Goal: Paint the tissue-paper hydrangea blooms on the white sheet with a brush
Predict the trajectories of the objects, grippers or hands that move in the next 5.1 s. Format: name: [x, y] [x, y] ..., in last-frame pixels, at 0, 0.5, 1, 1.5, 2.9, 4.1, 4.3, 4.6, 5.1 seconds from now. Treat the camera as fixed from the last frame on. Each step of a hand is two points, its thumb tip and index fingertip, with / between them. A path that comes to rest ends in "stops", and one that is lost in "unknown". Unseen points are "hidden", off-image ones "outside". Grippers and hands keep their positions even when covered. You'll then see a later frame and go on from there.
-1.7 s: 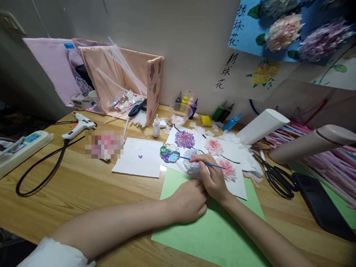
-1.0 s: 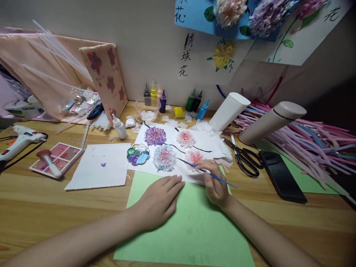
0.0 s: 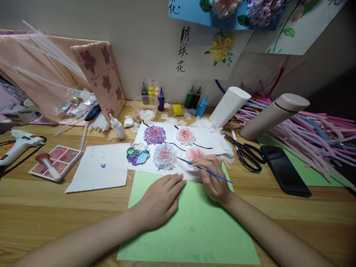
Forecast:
thin blue paintbrush: [204, 170] [205, 170] [204, 168] [202, 169] [209, 165] [200, 161] [200, 160] [204, 162] [205, 163]
right hand: [202, 170]/[193, 166] [203, 171]/[194, 167] [201, 170]/[192, 165] [200, 171]/[191, 168] [203, 165]/[196, 162] [196, 162]/[190, 159] [196, 162]/[190, 159] [200, 162]/[193, 159] [202, 162]/[195, 161]

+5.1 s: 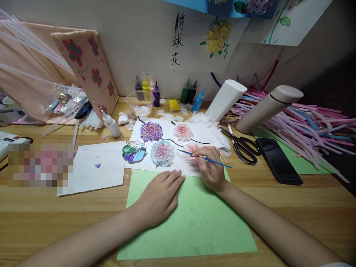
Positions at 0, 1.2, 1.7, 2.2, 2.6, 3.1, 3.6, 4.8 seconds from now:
thin blue paintbrush: [204, 158] [201, 156] [202, 155] [203, 155] [203, 156] [184, 150] [145, 144] [200, 153]
left hand: [176, 192]/[188, 179] [176, 192]/[187, 179] [176, 192]/[188, 179] [176, 192]/[187, 178] [176, 192]/[187, 178] [178, 195]/[187, 181] [176, 196]/[181, 187] [175, 192]/[187, 178]
right hand: [200, 157]/[193, 156] [197, 156]/[190, 154] [196, 155]/[190, 153] [198, 154]/[191, 153] [199, 156]/[191, 153] [177, 152]/[169, 154] [141, 148]/[139, 151] [198, 154]/[191, 152]

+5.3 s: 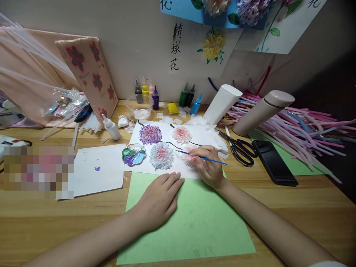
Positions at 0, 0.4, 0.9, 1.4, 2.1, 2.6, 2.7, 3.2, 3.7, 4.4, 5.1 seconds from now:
thin blue paintbrush: [200, 156] [199, 160] [155, 152] [207, 165] [201, 162] [201, 167] [201, 166] [201, 165] [200, 168] [178, 163] [183, 152]
left hand: [175, 195]/[185, 181] [175, 197]/[185, 182] [176, 197]/[183, 185] [175, 197]/[184, 182] [175, 197]/[185, 182] [175, 196]/[186, 182] [175, 196]/[186, 181] [175, 196]/[186, 181] [175, 196]/[186, 181] [177, 199]/[183, 187] [177, 199]/[182, 187]
right hand: [196, 156]/[191, 155] [194, 161]/[186, 157] [151, 155]/[144, 157] [199, 165]/[194, 165] [196, 162]/[190, 161] [194, 166]/[189, 165] [194, 165]/[188, 165] [195, 165]/[190, 163] [194, 166]/[189, 166] [172, 163]/[166, 164] [177, 152]/[170, 153]

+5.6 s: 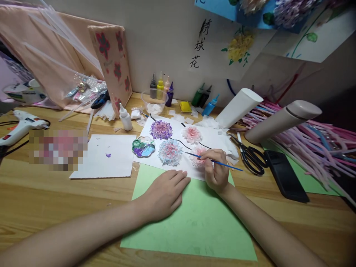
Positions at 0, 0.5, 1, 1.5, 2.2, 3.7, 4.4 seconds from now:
thin blue paintbrush: [213, 161] [219, 163] [209, 158] [210, 156] [202, 157] [212, 158] [217, 166]
right hand: [207, 160]/[201, 159] [208, 160]/[203, 159] [203, 158]/[197, 156] [205, 156]/[198, 155] [194, 157]/[187, 156] [206, 158]/[201, 155] [209, 165]/[205, 164]

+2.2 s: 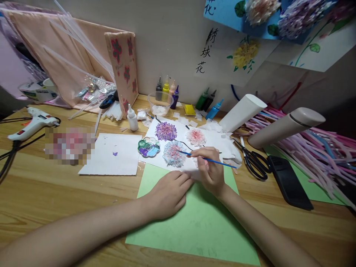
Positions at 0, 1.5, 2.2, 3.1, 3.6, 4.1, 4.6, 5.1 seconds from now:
thin blue paintbrush: [207, 159] [216, 160] [221, 168] [221, 171] [217, 168] [221, 170] [222, 171] [171, 152]
right hand: [199, 158]/[192, 157] [210, 160]/[205, 156] [213, 166]/[209, 166] [212, 168]/[208, 168] [211, 167]/[207, 166] [212, 168]/[207, 167] [210, 167]/[204, 167] [165, 153]/[160, 155]

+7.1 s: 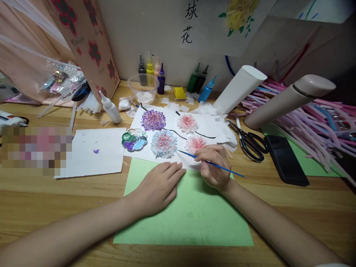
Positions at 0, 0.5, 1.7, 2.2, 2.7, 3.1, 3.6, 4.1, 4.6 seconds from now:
thin blue paintbrush: [211, 163] [209, 163] [208, 164] [208, 163] [151, 146] [204, 148] [208, 154] [210, 158] [212, 159]
left hand: [176, 184]/[188, 171] [176, 184]/[187, 171] [176, 185]/[187, 171] [176, 186]/[186, 174] [175, 188]/[180, 181] [175, 188]/[184, 176] [175, 185]/[187, 172] stops
right hand: [202, 161]/[196, 162] [201, 160]/[195, 162] [200, 161]/[194, 162] [199, 160]/[191, 160] [143, 148]/[138, 151] [199, 147]/[191, 143] [201, 155]/[195, 153] [202, 157]/[195, 156] [204, 159]/[197, 158]

